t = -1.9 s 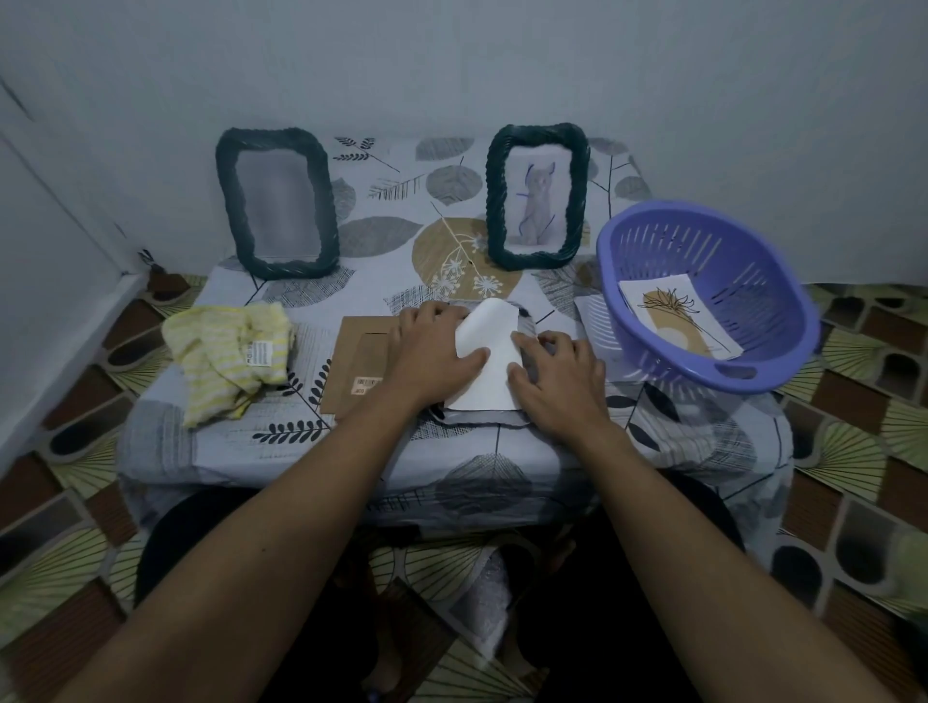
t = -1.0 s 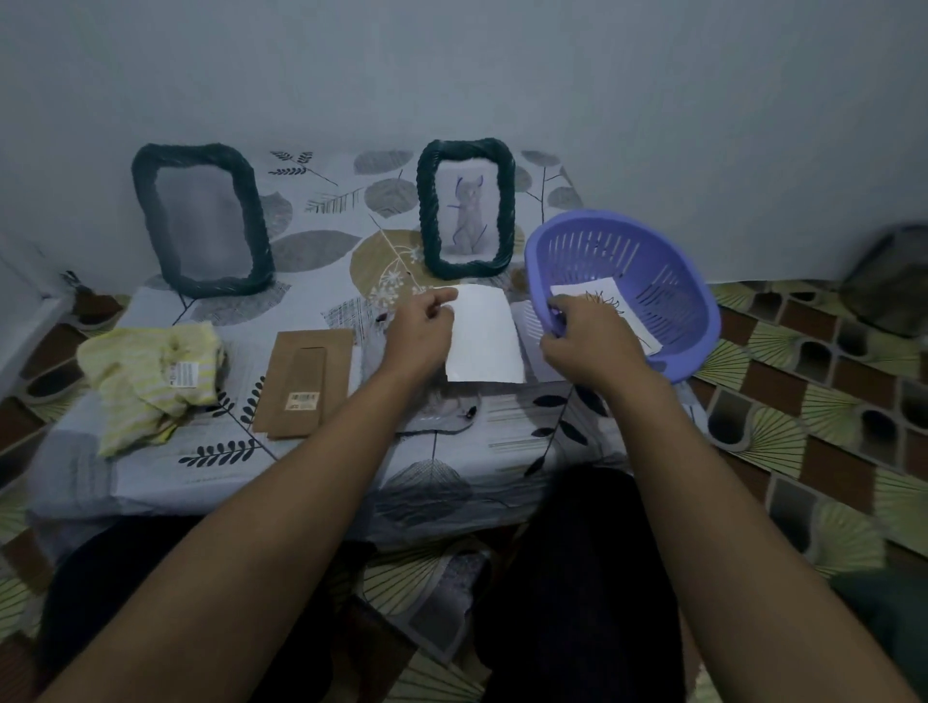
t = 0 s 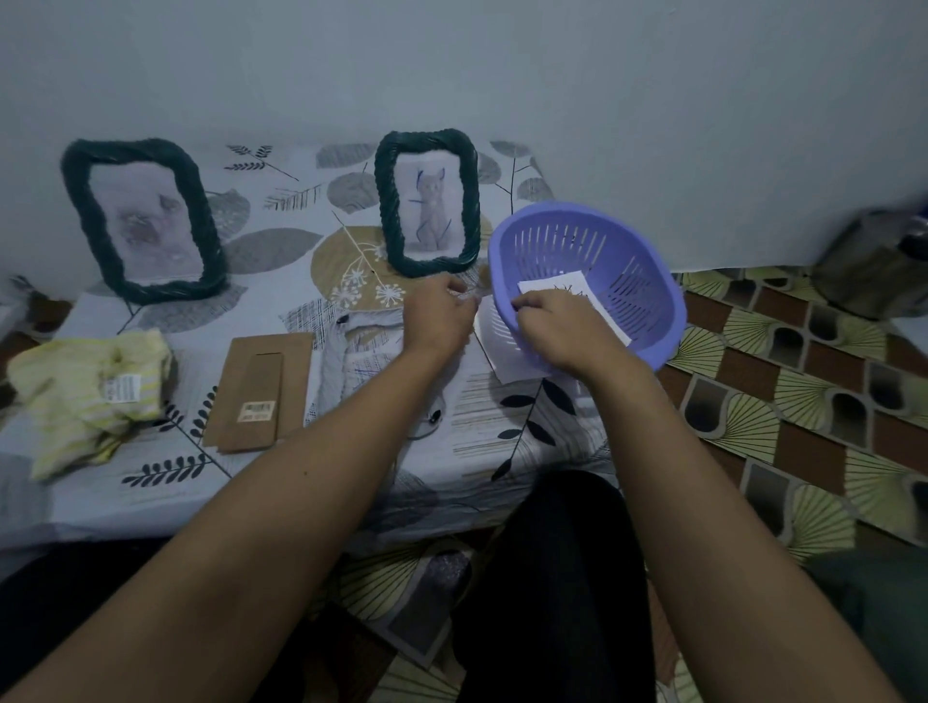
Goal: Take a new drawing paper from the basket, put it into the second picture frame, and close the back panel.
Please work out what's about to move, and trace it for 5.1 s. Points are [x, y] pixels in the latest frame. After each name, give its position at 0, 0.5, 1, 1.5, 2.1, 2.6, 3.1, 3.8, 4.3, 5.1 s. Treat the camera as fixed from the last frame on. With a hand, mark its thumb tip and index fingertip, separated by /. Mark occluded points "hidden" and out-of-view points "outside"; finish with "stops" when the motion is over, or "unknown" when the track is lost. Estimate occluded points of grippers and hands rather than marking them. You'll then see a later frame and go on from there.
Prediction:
white drawing paper: [509, 345] [484, 342] stops
orange flower drawing paper: [577, 296] [557, 302] [558, 301] [544, 301] [364, 299] [352, 336] [376, 378] stops
left hand: [473, 298]/[467, 291] [506, 310]/[500, 312] [507, 312]/[499, 312] [506, 307]/[494, 312] [370, 337]/[363, 323] [318, 352]/[292, 328] [354, 386]/[334, 376] [345, 378]/[343, 375] [341, 370]/[336, 367] [346, 369]/[337, 365]
right hand: [522, 312]/[507, 314] [554, 336]/[560, 333] [558, 331]/[568, 322] [550, 299]/[566, 306] [409, 320]/[413, 320] [385, 360]/[403, 338] [410, 392]/[425, 371] [411, 390]/[427, 360] [414, 388]/[427, 356] [407, 387]/[425, 359]

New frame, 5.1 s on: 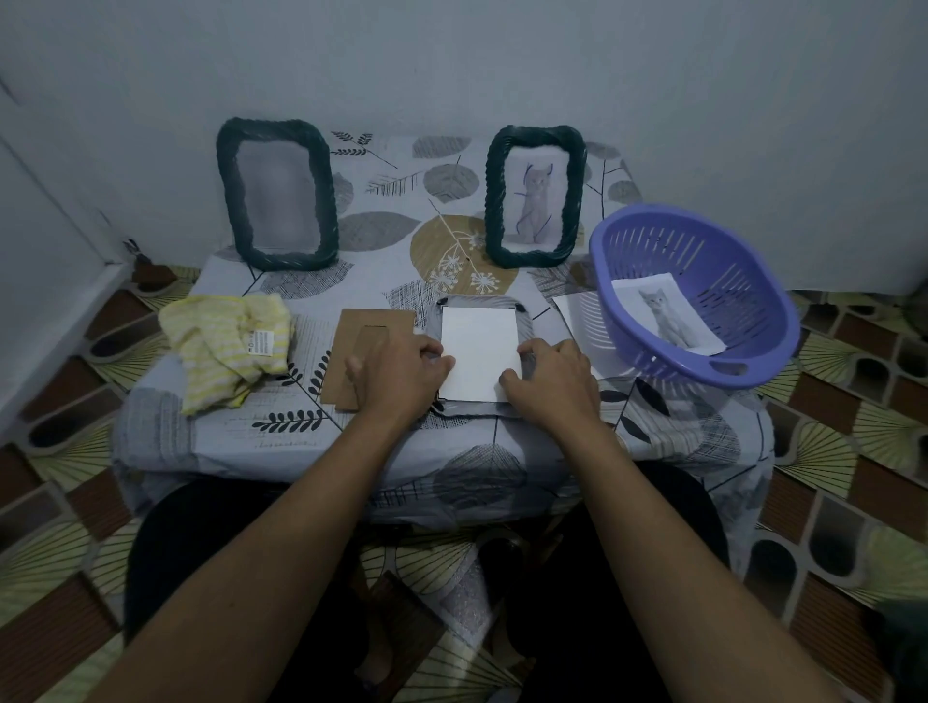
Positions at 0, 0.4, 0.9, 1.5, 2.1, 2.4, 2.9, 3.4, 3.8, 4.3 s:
brown cardboard back panel: [361, 346] [361, 346] [370, 357] [363, 323] [466, 321] [483, 341] [485, 348] [483, 352] stops
left hand: [450, 347]/[439, 343] [434, 333]/[431, 338] [366, 359]/[332, 356] [322, 330]/[324, 307] [439, 332]/[421, 314] [466, 344]/[447, 338] [459, 345]/[441, 331] [457, 351]/[440, 337] [455, 354]/[440, 341] [447, 347]/[439, 331]
right hand: [508, 370]/[523, 346] [495, 362]/[508, 336] [404, 380]/[404, 364] [404, 359]/[396, 339] [508, 332]/[507, 331] [521, 347]/[524, 345] [521, 352]/[525, 352] [519, 358]/[521, 358] [518, 362]/[521, 364] [512, 358]/[516, 338]

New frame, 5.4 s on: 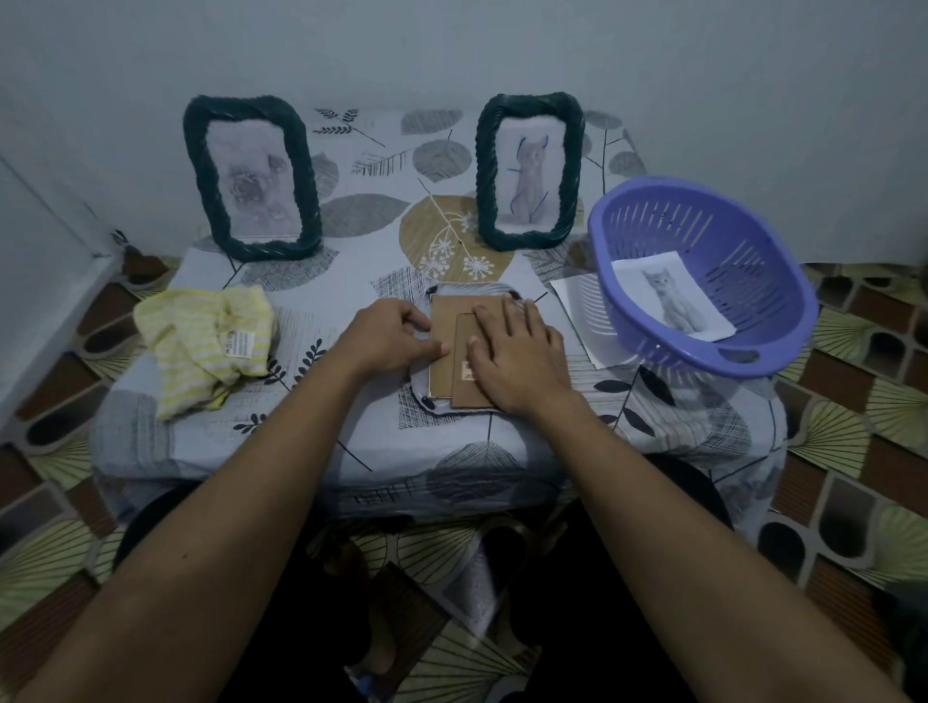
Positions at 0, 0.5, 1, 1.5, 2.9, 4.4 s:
left hand: [448, 343]/[428, 326] [435, 296]/[431, 284] [428, 296]/[438, 291] [414, 298]/[432, 277] [457, 357]/[404, 307] [430, 385]/[437, 360]
right hand: [475, 334]/[480, 299] [473, 336]/[478, 303] [475, 337]/[478, 304] [474, 337]/[478, 303] [493, 309]/[519, 291] [481, 342]/[491, 307]

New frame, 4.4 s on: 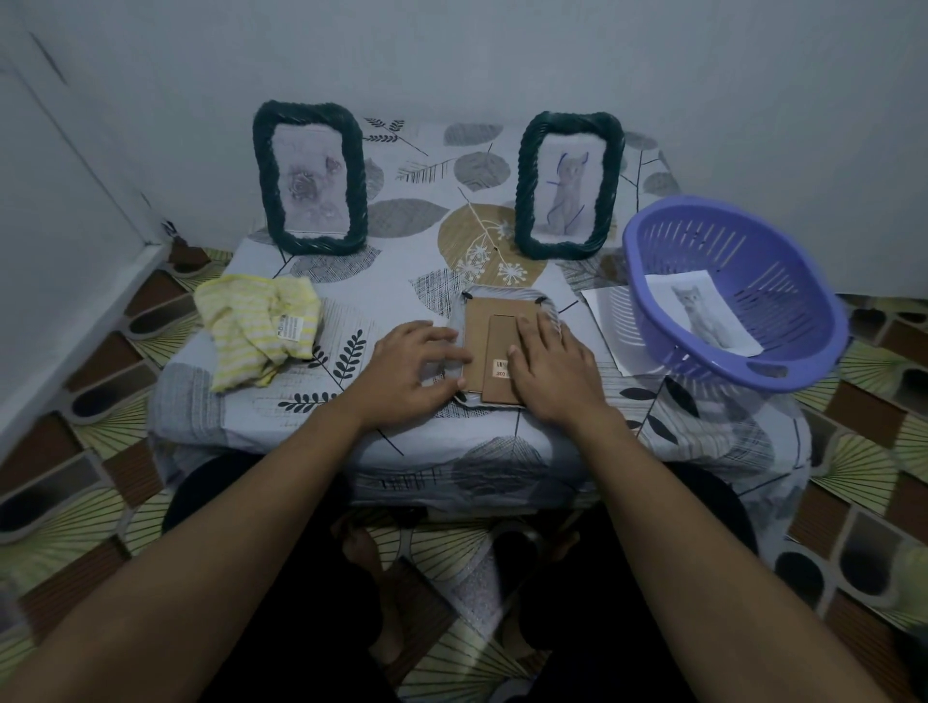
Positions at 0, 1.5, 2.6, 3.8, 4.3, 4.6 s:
left hand: [464, 378]/[470, 356] [482, 390]/[477, 383] [485, 345]/[445, 305] stops
right hand: [513, 342]/[524, 311] [514, 343]/[524, 311] [513, 344]/[523, 312] [546, 384]/[565, 380] [549, 382]/[550, 382] [549, 384]/[546, 385]

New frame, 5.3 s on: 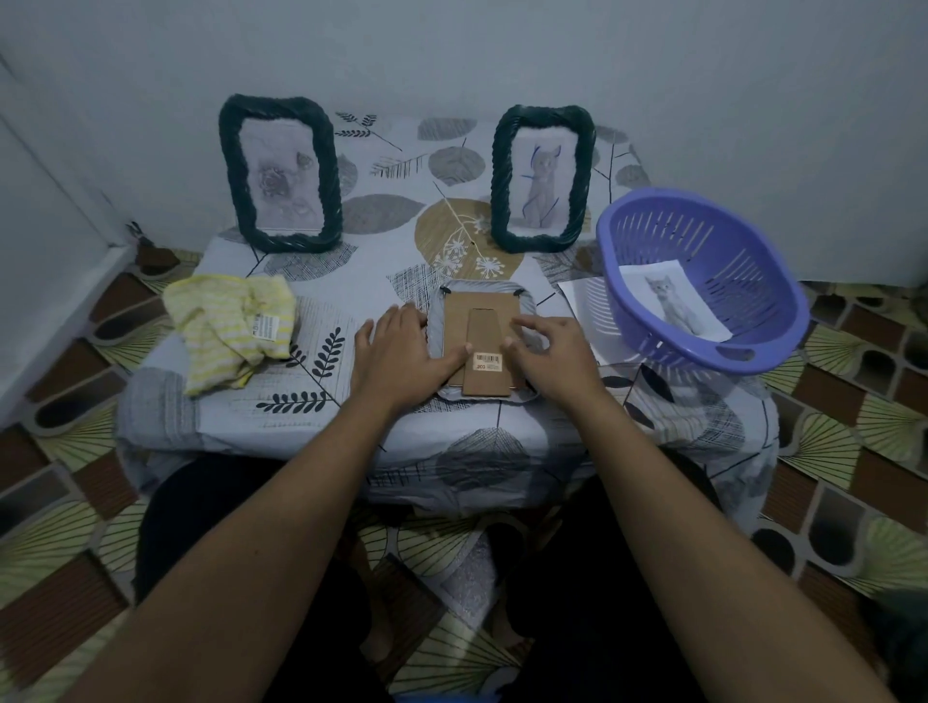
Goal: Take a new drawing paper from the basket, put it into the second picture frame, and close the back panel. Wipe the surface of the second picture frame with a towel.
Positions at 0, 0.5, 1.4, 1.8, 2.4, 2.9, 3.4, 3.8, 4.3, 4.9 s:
orange flower drawing paper: hidden hidden hidden [465, 343] [411, 345] [396, 332] [419, 349] [426, 346] [437, 287] [447, 281]
grey picture frame: [483, 342] [462, 344] [418, 324] [467, 343] [409, 347] [398, 333] [403, 338] [423, 340] [436, 331] [448, 319]
brown cardboard back panel: [483, 344] [462, 344] [425, 327] hidden hidden hidden hidden hidden hidden hidden
yellow striped towel: [231, 326] [231, 326] [231, 326] [231, 326] [226, 317] [332, 294] [358, 288] [359, 318] [384, 346] [387, 347]
left hand: [470, 341]/[424, 318] [449, 339]/[408, 321] [401, 278]/[415, 276] [413, 334]/[424, 328] [303, 340]/[239, 299] [345, 303]/[337, 277] [398, 326]/[408, 282] [380, 354]/[388, 315] [419, 395]/[443, 351] [415, 365]/[441, 332]
right hand: [504, 339]/[513, 321] [472, 347]/[482, 330] [459, 279]/[460, 264] [505, 296]/[494, 283] [452, 315]/[436, 303] [442, 297]/[434, 284] [441, 297]/[418, 293] [469, 299]/[454, 280] [480, 292]/[461, 285] [490, 283]/[472, 280]

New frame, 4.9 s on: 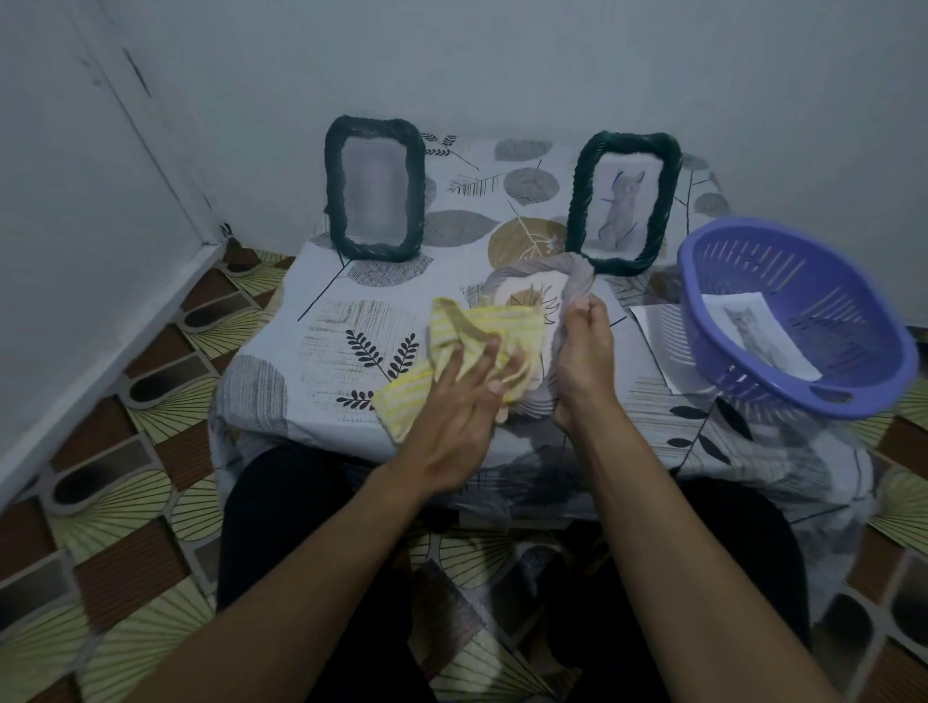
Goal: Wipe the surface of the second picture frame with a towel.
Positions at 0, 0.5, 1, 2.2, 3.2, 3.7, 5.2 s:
orange flower drawing paper: [528, 297] [505, 337] [509, 339] [533, 319] [483, 354] [520, 303] [494, 333]
grey picture frame: [525, 333] [491, 340] [496, 340] [533, 322] [475, 356] [507, 335] [494, 335]
yellow striped towel: [471, 355] [447, 308] [453, 316] [472, 362] [434, 312] [475, 357] [425, 346]
left hand: [494, 375]/[518, 345] [477, 316]/[475, 270] [487, 324]/[468, 266] [488, 348]/[465, 296] [454, 286]/[431, 249] [500, 355]/[503, 304] [388, 294]/[392, 310]
right hand: [570, 302]/[552, 298] [534, 305]/[517, 305] [544, 311]/[522, 310] [581, 297]/[561, 312] [517, 317]/[498, 305] [552, 310]/[529, 301] [585, 307]/[530, 307]

